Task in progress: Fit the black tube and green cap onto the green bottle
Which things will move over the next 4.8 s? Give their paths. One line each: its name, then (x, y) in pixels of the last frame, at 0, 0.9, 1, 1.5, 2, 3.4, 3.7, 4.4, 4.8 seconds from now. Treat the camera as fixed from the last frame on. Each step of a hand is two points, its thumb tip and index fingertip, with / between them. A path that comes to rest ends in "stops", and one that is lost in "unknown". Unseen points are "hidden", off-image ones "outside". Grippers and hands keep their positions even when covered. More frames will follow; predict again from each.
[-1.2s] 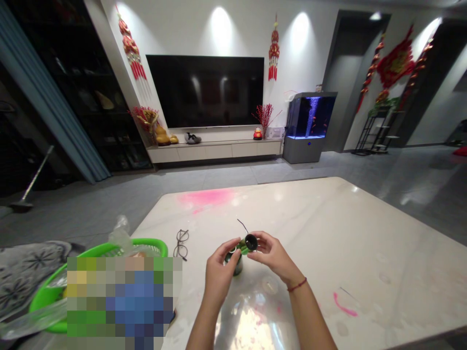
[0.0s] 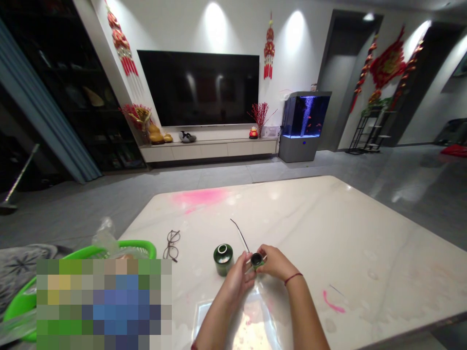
green cap with black inside: (256, 261) (274, 250) (270, 254) stops
thin black tube: (241, 234) (241, 234) (241, 234) (241, 234) (238, 235) (223, 229) (211, 242) (230, 240) (239, 243)
right hand: (261, 271)/(258, 259) (275, 254)/(275, 245) (269, 253)/(271, 239) (251, 252)/(249, 246) (249, 257)/(248, 251) (242, 255)/(242, 258) (237, 268)/(238, 271) (244, 237)/(240, 236) (251, 231)/(249, 231)

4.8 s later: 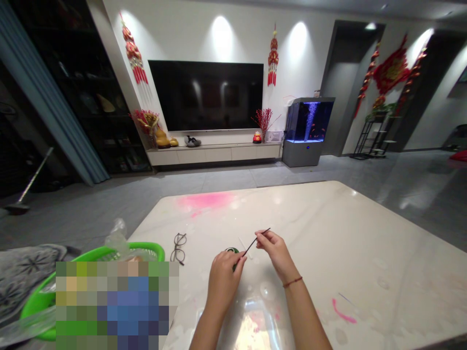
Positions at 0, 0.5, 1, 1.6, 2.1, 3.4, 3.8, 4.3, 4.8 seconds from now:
thin black tube: (250, 246) (256, 241) (256, 234) (258, 234) (245, 236) (238, 236) stops
left hand: (245, 257)/(248, 253) (240, 256)/(243, 255) (231, 258)/(222, 243) (232, 268)/(222, 251) (233, 268)/(223, 251) (232, 268)/(223, 251) (233, 266)/(223, 250) (232, 258)/(225, 250) (227, 255)/(227, 251)
right hand: (258, 234)/(256, 235) (273, 228)/(271, 227) (270, 229)/(268, 228) (269, 228)/(267, 224) (246, 235)/(244, 232) (252, 258)/(253, 257) (250, 242)/(249, 243) (247, 240)/(248, 240) (248, 236)/(247, 235)

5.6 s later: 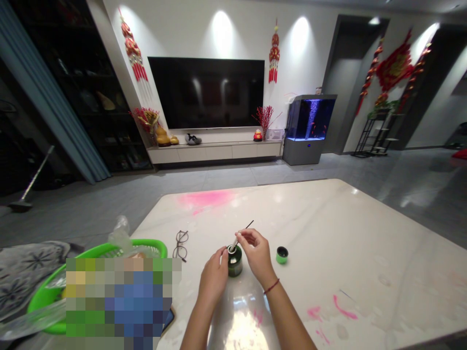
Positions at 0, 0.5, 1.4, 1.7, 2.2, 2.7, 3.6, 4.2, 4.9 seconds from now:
thin black tube: (244, 229) (244, 229) (244, 229) (244, 229) (244, 229) (244, 229) (244, 229) (225, 233) (218, 233)
left hand: (227, 251)/(228, 248) (225, 251)/(230, 249) (224, 251)/(230, 249) (225, 251)/(229, 249) (233, 270)/(224, 247) (233, 268)/(224, 249) (227, 269)/(224, 252) (207, 257)/(210, 251) (211, 255)/(215, 251)
right hand: (239, 235)/(237, 236) (229, 248)/(225, 248) (232, 249)/(229, 251) (238, 240)/(234, 244) (266, 245)/(266, 239) (280, 253)/(277, 248) (257, 260)/(252, 243) (222, 264)/(237, 245) (230, 261)/(238, 245)

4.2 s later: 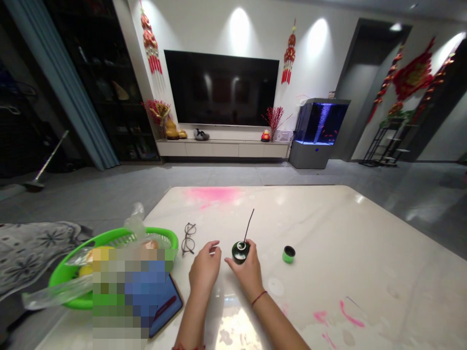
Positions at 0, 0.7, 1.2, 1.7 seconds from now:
dark green bottle: (240, 254) (244, 252) (243, 253) (243, 243)
thin black tube: (248, 226) (248, 224) (248, 224) (242, 217)
right hand: (229, 258)/(245, 241) (237, 256)/(246, 242) (235, 258)/(250, 247) (236, 251)/(245, 238)

